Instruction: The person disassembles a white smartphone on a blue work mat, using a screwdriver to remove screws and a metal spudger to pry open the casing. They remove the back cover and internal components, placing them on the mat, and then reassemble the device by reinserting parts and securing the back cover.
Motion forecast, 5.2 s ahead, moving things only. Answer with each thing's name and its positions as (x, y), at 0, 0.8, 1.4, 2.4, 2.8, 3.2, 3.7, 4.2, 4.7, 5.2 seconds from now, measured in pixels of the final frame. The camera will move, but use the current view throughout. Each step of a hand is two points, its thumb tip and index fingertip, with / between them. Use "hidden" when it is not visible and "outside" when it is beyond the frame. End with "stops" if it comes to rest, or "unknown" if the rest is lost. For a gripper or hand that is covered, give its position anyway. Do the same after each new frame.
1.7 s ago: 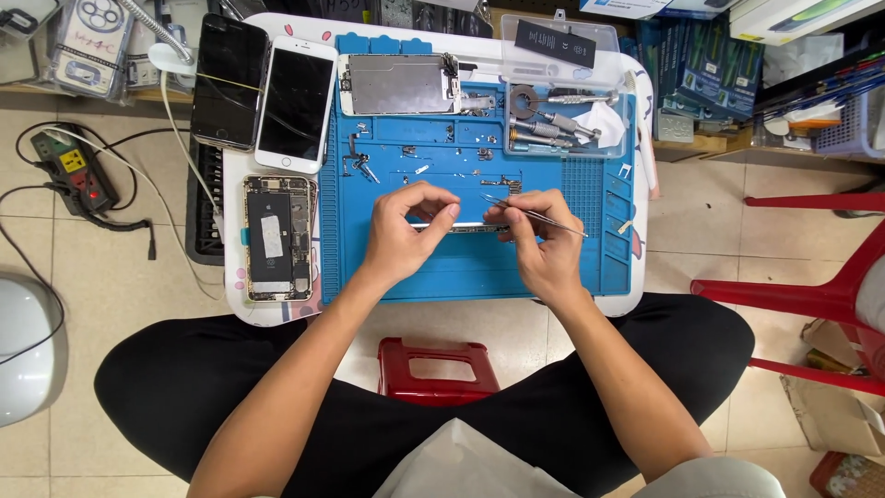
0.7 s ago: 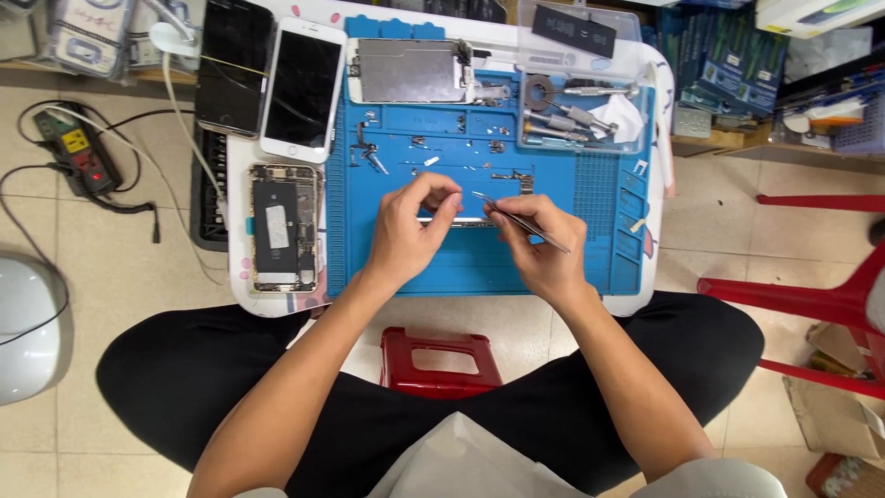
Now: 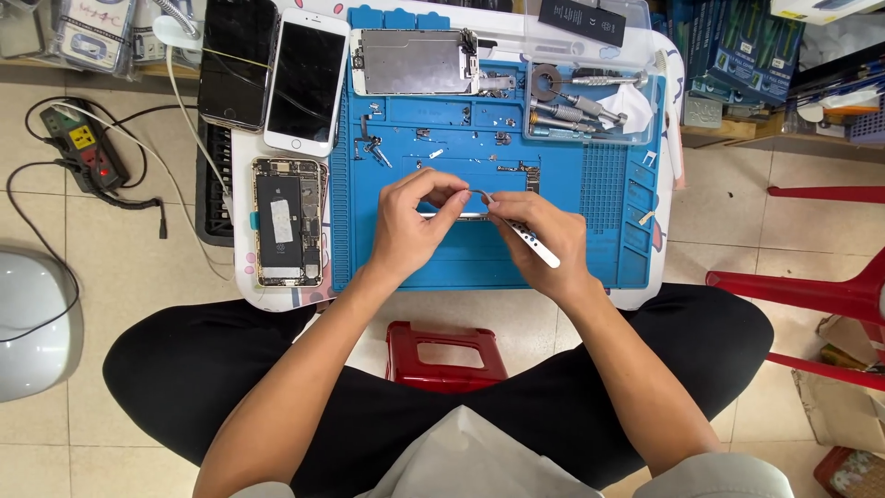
metal tweezers: (523, 231) (523, 231) (526, 225) (506, 237) (497, 232) (498, 231) (496, 233) (498, 235) (504, 243) (633, 228)
left hand: (467, 191)/(470, 189) (467, 191)/(471, 189) (470, 191)/(472, 189) (459, 183)/(463, 209) (457, 180)/(466, 203) (455, 184)/(465, 202) (454, 186)/(464, 203) (453, 187)/(465, 203) (454, 184)/(467, 201) (455, 227)/(464, 207)
right hand: (492, 213)/(482, 209) (495, 216)/(480, 213) (493, 204)/(488, 203) (481, 225)/(477, 228) (475, 223)/(472, 227) (474, 221)/(471, 227) (472, 223)/(471, 227) (475, 224)/(472, 228) (481, 231)/(477, 234) (643, 226)/(639, 194)

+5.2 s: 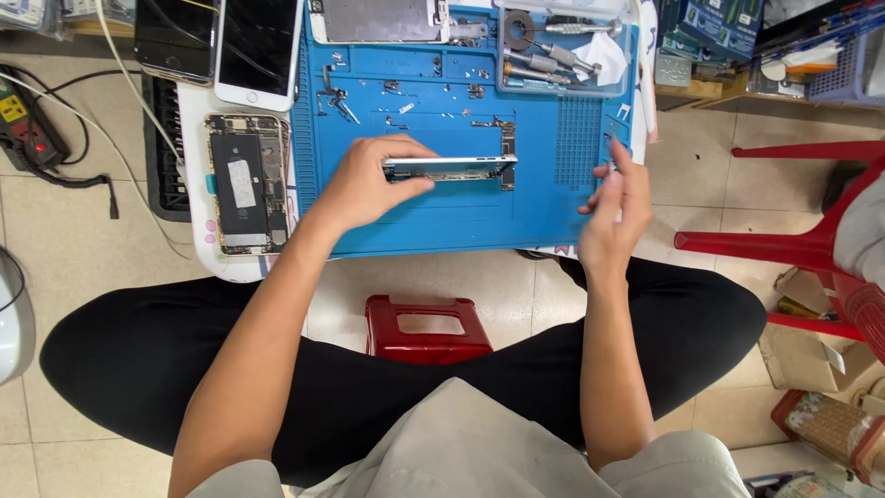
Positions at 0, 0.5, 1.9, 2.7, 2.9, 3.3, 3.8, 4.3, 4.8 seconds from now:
silver phone back housing: (449, 166) (448, 168) (450, 157) (443, 155) (439, 155) (438, 155) (438, 156) (438, 156) (422, 160)
metal tweezers: (610, 173) (587, 178) (577, 171) stops
silver precision screwdriver: (570, 59) (570, 59) (610, 21) (462, 151) (458, 152) (455, 151) (455, 154) (454, 154) (443, 159)
left hand: (429, 184)/(438, 163) (413, 178)/(432, 161) (427, 170)/(431, 155) (415, 173)/(423, 165) stops
right hand: (619, 175)/(614, 143) (584, 189)/(593, 167) (606, 28)/(610, 23) (459, 146)/(455, 154) (455, 145)/(453, 152) (450, 147)/(451, 152) (447, 151)/(450, 155) (447, 153)/(450, 157) (439, 158)/(435, 157)

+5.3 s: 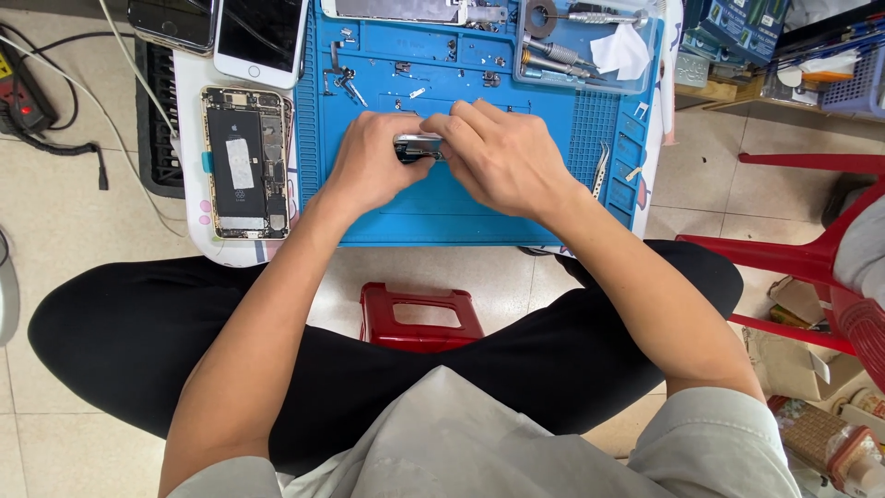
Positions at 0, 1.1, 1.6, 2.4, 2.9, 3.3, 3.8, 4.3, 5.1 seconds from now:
silver phone back housing: (429, 144) (428, 144) (428, 145) (424, 145) (467, 145) (476, 129) (454, 77) (468, 93) (508, 155)
silver precision screwdriver: (442, 147) (444, 147) (444, 146) (490, 136) (524, 128) (604, 24) (590, 46) stops
left hand: (428, 157)/(432, 152) (427, 159)/(436, 146) (430, 154)/(433, 148) (428, 154)/(432, 149) (438, 159)/(442, 143) (453, 153)/(440, 118) (436, 145)/(420, 103) (446, 160)/(434, 122) (479, 162)/(459, 102)
right hand: (444, 141)/(432, 133) (448, 136)/(432, 132) (443, 135)/(440, 129) (445, 131)/(433, 129) (538, 109)/(520, 107) (627, 27)/(625, 19) (605, 53)/(603, 47) (528, 136)/(520, 152) (555, 134)/(542, 143)

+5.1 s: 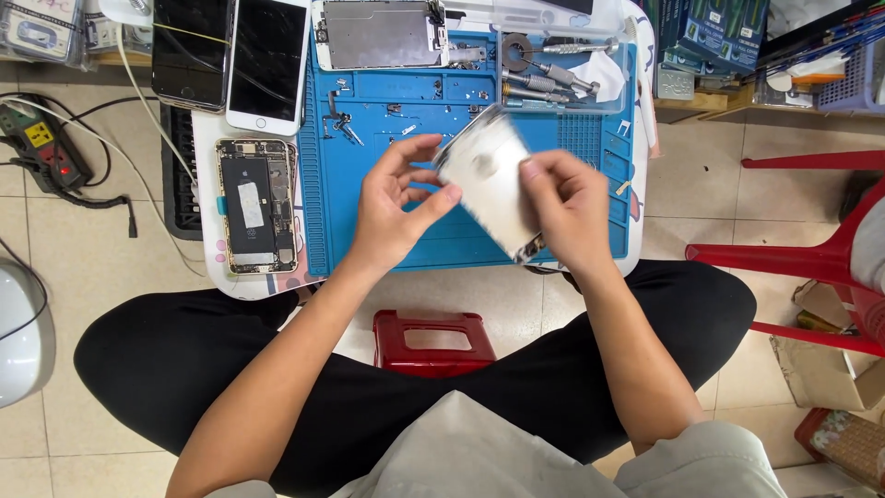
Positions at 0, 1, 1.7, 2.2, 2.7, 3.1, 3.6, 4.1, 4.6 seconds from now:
silver phone back housing: (495, 183) (437, 192) (449, 226) (449, 222) stops
metal tweezers: (578, 195) (578, 195) (581, 188) (581, 181) (565, 184) (563, 183) stops
left hand: (460, 192)/(439, 140) (430, 167)/(415, 135) (447, 184)/(450, 168) (429, 179)/(437, 157) (321, 118)/(316, 117) (338, 147)/(332, 138) (338, 98)/(337, 97) (310, 94)/(333, 112) (301, 103)/(327, 108)
right hand: (531, 161)/(520, 170) (521, 183)/(525, 149) (581, 197)/(587, 189) (576, 182)/(580, 161) (566, 199)/(574, 195) (565, 196)/(575, 195) (559, 202)/(571, 199) stops

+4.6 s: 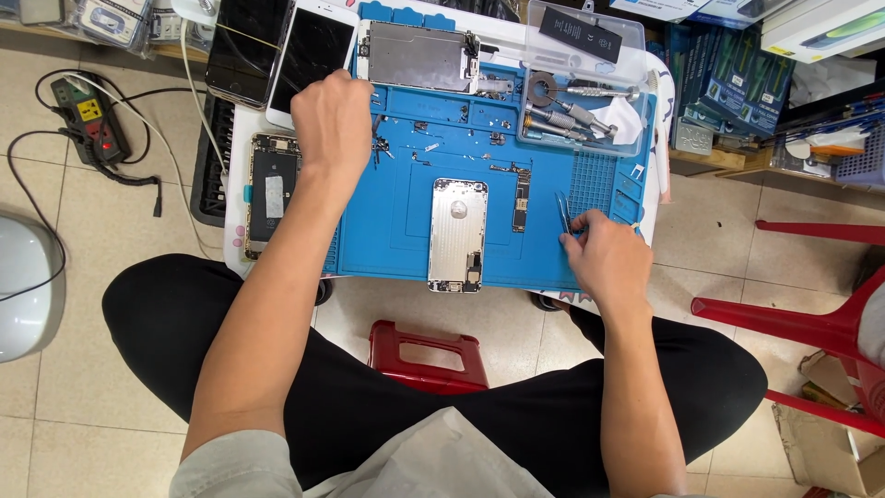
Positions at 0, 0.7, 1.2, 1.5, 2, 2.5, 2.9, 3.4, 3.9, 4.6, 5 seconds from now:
silver phone back housing: (458, 235) (458, 235) (458, 235) (458, 235) (458, 235) (456, 234) (440, 214) (453, 203) (456, 202) stops
metal tweezers: (567, 220) (566, 220) (567, 221) (567, 218) (575, 218) (570, 230) (570, 230) (570, 230) (570, 230) (570, 230) (568, 197)
tiny metal phone part: hidden hidden hidden hidden hidden (383, 147) (381, 152) (418, 182) (437, 198) (464, 220) (472, 214)
left hand: (335, 110)/(358, 118) (350, 97)/(364, 116) (350, 101)/(365, 111) (354, 102)/(360, 93) (379, 131)/(386, 142) (379, 146)/(374, 144) (382, 159)/(379, 144) (410, 188)/(420, 177) (395, 210)/(407, 211) (452, 221)/(465, 198) (462, 219)/(473, 195)
right hand: (564, 236)/(577, 233) (565, 235)/(577, 232) (564, 235)/(577, 234) (564, 234)/(577, 230) (565, 214)/(591, 208) (430, 264)/(463, 204) (456, 250)/(444, 216) (469, 235)/(447, 229) (491, 236)/(481, 206) (470, 220)/(460, 215) (575, 193)/(574, 190)

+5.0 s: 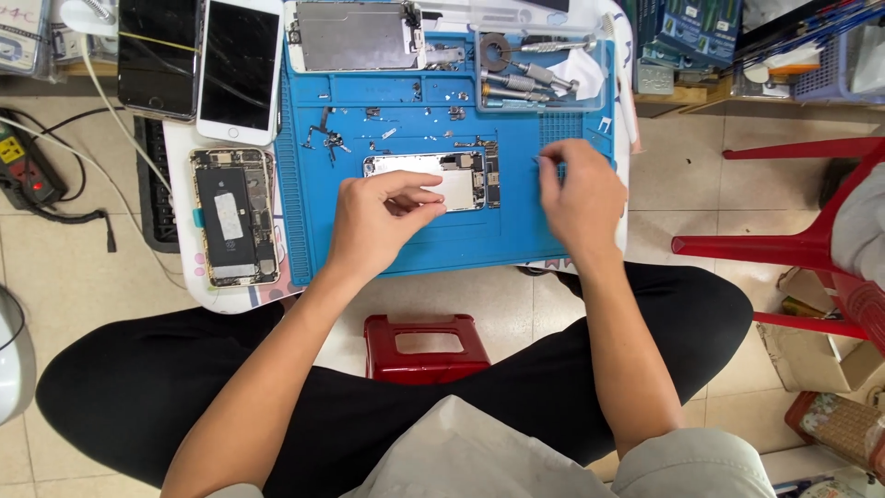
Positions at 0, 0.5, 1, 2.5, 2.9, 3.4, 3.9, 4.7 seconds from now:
metal tweezers: (541, 165) (544, 177) (530, 182) (457, 202) (442, 210) (439, 213) (442, 212) (434, 215)
tiny metal phone part: (444, 201) (433, 190) (428, 187) (422, 202) (412, 212) hidden hidden hidden
left hand: (434, 208)/(442, 181) (422, 192)/(427, 183) (414, 187)/(418, 186) (386, 216)/(392, 186) (378, 226)/(396, 182) (377, 222)/(399, 167) (376, 220)/(399, 166) (377, 225)/(407, 167)
right hand: (547, 159)/(545, 156) (547, 188)/(558, 189) (506, 189)/(505, 177) (460, 201)/(454, 203) (447, 210)/(438, 208) (440, 214)/(433, 214) (441, 212)/(440, 210) (439, 213)/(433, 214)

